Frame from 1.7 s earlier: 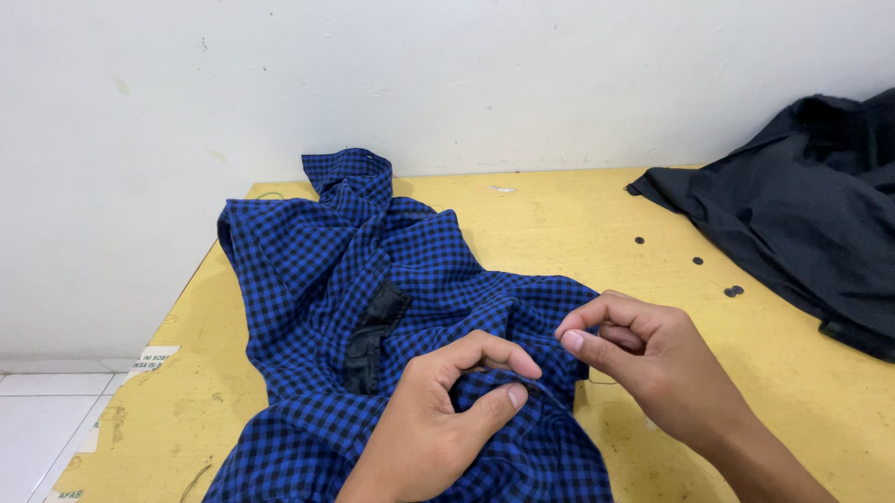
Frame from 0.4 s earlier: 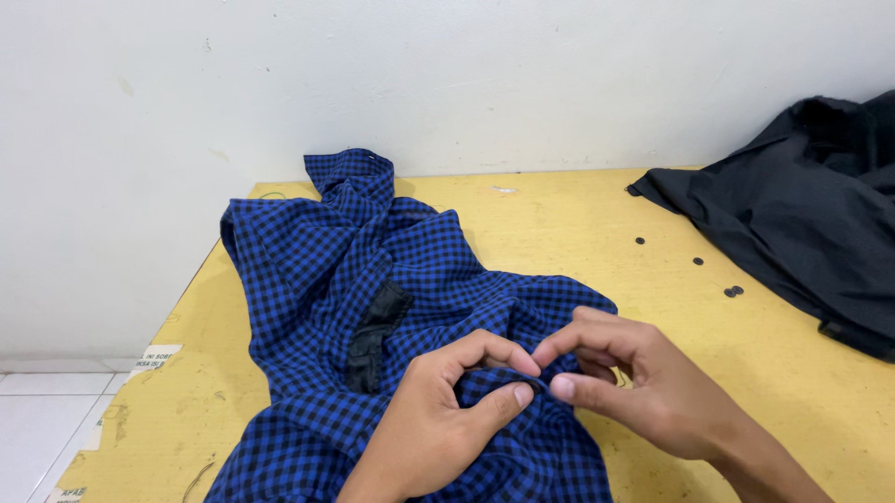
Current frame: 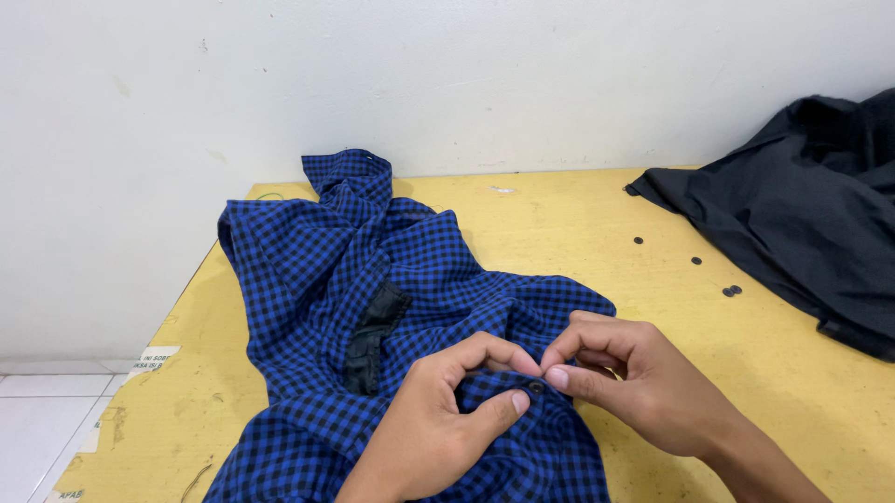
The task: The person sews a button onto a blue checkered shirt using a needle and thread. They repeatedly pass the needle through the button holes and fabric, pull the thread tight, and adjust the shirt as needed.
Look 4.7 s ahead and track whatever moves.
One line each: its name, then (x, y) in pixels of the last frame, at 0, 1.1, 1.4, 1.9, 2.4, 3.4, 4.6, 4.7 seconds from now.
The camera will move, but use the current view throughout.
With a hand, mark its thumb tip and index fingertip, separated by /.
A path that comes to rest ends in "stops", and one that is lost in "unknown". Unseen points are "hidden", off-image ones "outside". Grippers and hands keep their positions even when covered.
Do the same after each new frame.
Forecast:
small dark button: (536, 388) (522, 377) (523, 377) (521, 376) (522, 373) (516, 357) (512, 350) (511, 349)
sewing needle with black thread: hidden (588, 381) (536, 361) (533, 367) (531, 368) (522, 351) (515, 346) (514, 346)
left hand: (524, 405)/(527, 375) (516, 384)/(507, 365) (515, 386)/(509, 366) (515, 383)/(506, 363) (515, 379)/(501, 357) (510, 364)/(488, 345) (506, 355)/(501, 346) (504, 354)/(499, 346)
right hand: (551, 378)/(555, 387) (562, 354)/(535, 322) (558, 365)/(538, 352) (552, 369)/(537, 360) (546, 369)/(535, 368) (551, 363)/(534, 324) (528, 374)/(522, 362) (525, 378)/(522, 364)

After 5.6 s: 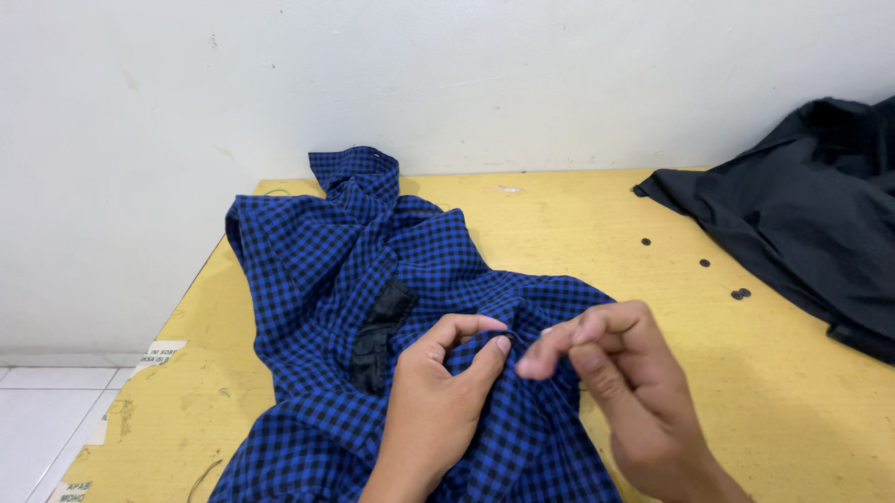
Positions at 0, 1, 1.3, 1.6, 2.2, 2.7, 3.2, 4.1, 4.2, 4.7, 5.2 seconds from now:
sewing needle with black thread: (576, 340) (635, 315) (618, 335) (601, 355) (602, 357) (687, 291) (603, 369) (614, 351) (613, 352) (643, 316) (618, 292)
left hand: (504, 340)/(504, 328) (503, 341)/(499, 330) (509, 346)/(500, 331) (504, 346)/(495, 331) (507, 349)/(498, 333) (493, 339)/(484, 329) (504, 344)/(490, 331) (497, 344)/(488, 330) (497, 342)/(488, 328) (508, 347)/(500, 335) (505, 346)/(502, 340)
right hand: (579, 355)/(577, 344) (607, 319)/(606, 279) (532, 361)/(538, 338) (559, 348)/(565, 338) (560, 355)/(569, 348) (696, 266)/(694, 273) (539, 370)/(549, 330) (618, 336)/(625, 333) (618, 337)/(625, 338) (642, 287)/(641, 292) (618, 306)/(613, 255)

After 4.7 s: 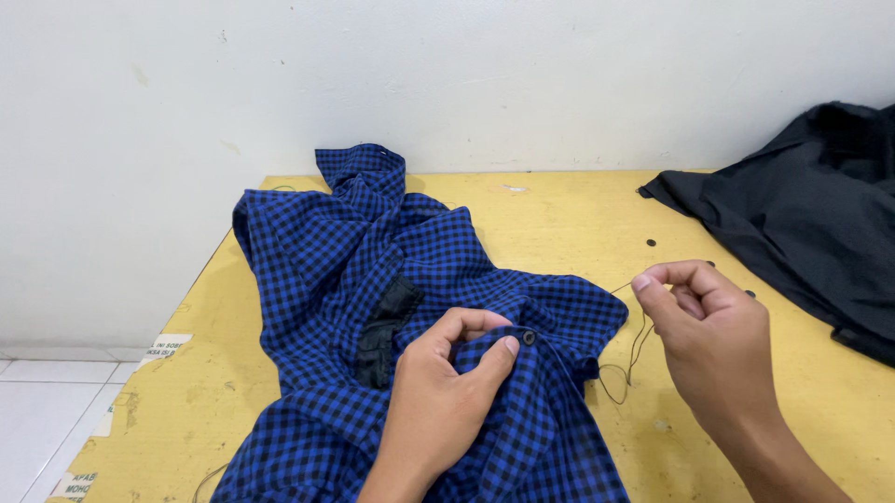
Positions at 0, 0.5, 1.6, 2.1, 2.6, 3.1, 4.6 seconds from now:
small dark button: (529, 338) (524, 343) (524, 346) (536, 354) (529, 346) (527, 342) (550, 363)
sewing needle with black thread: (645, 313) (620, 289) (535, 363) (541, 360) (538, 365) (534, 369) (546, 337)
left hand: (510, 343)/(502, 331) (507, 342)/(504, 336) (513, 346)/(510, 338) (525, 357)/(522, 343) (519, 350)/(513, 334) (517, 345)/(514, 334) (534, 365)/(533, 348)
right hand: (644, 284)/(642, 290) (620, 303)/(615, 252) (549, 386)/(551, 391) (557, 376)/(552, 379) (552, 382)/(554, 339) (543, 402)/(546, 351) (580, 327)/(555, 357)

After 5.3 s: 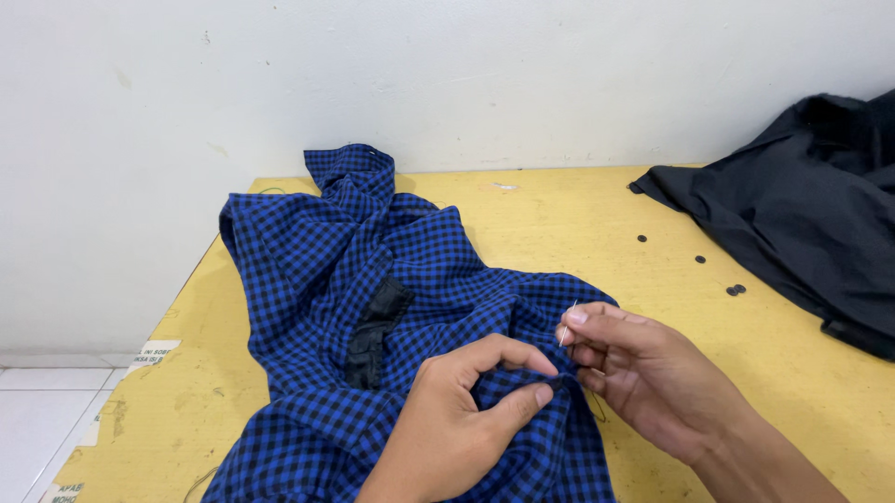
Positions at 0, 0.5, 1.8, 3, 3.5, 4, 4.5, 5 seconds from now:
sewing needle with black thread: (568, 323) (597, 298) (653, 305) (621, 353) (598, 368) (588, 378) (618, 338) (620, 338)
right hand: (581, 314)/(575, 324) (619, 286)/(611, 289) (651, 300)/(641, 280) (586, 317)/(595, 319) (572, 348)/(558, 336) (568, 365)/(561, 372) (588, 312)/(592, 319) (595, 310)/(600, 311)

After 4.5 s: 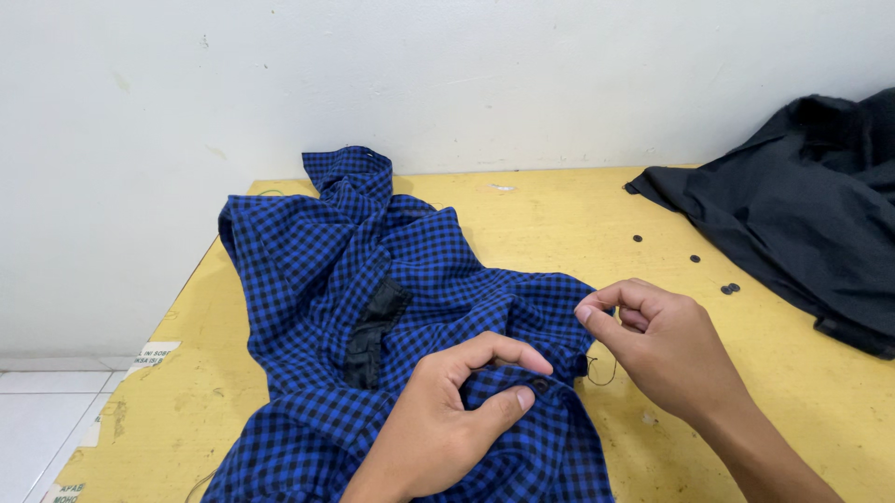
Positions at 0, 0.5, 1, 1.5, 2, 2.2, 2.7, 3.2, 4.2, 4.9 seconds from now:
small dark button: (540, 384) (538, 376) (532, 373) (534, 368) (533, 368) (533, 368) (534, 370) (533, 371) (529, 370) (524, 369)
sewing needle with black thread: (613, 335) (615, 336) (614, 325) (557, 306) (545, 353) (543, 357) (543, 358) (542, 358) (541, 358) (535, 357)
left hand: (529, 403)/(540, 375) (540, 397)/(540, 371) (526, 385)/(530, 365) (528, 376)/(505, 346) (529, 375)/(508, 348) (527, 377)/(506, 349) (529, 379)/(505, 351) (528, 378)/(505, 351) (523, 378)/(498, 347) (520, 377)/(478, 337)
right hand: (583, 310)/(587, 317) (590, 308)/(594, 309) (599, 306)/(601, 313) (582, 314)/(563, 277) (564, 344)/(560, 343) (565, 351)/(559, 354) (561, 349)/(556, 352) stops

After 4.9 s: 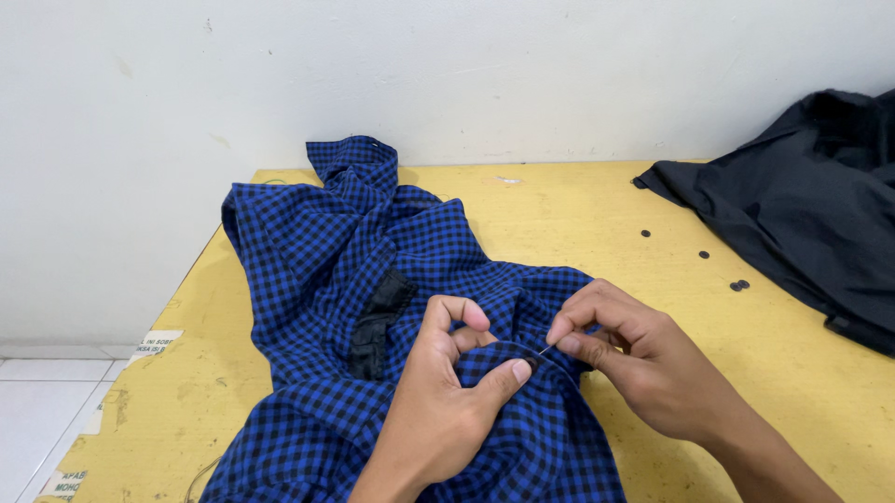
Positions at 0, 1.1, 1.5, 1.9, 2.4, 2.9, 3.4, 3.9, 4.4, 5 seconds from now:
left hand: (527, 370)/(486, 329) (526, 367)/(498, 338) (520, 361)/(511, 352) (526, 364)/(519, 361) (524, 366)/(521, 365) (527, 367)/(527, 373) (527, 369)/(524, 373) stops

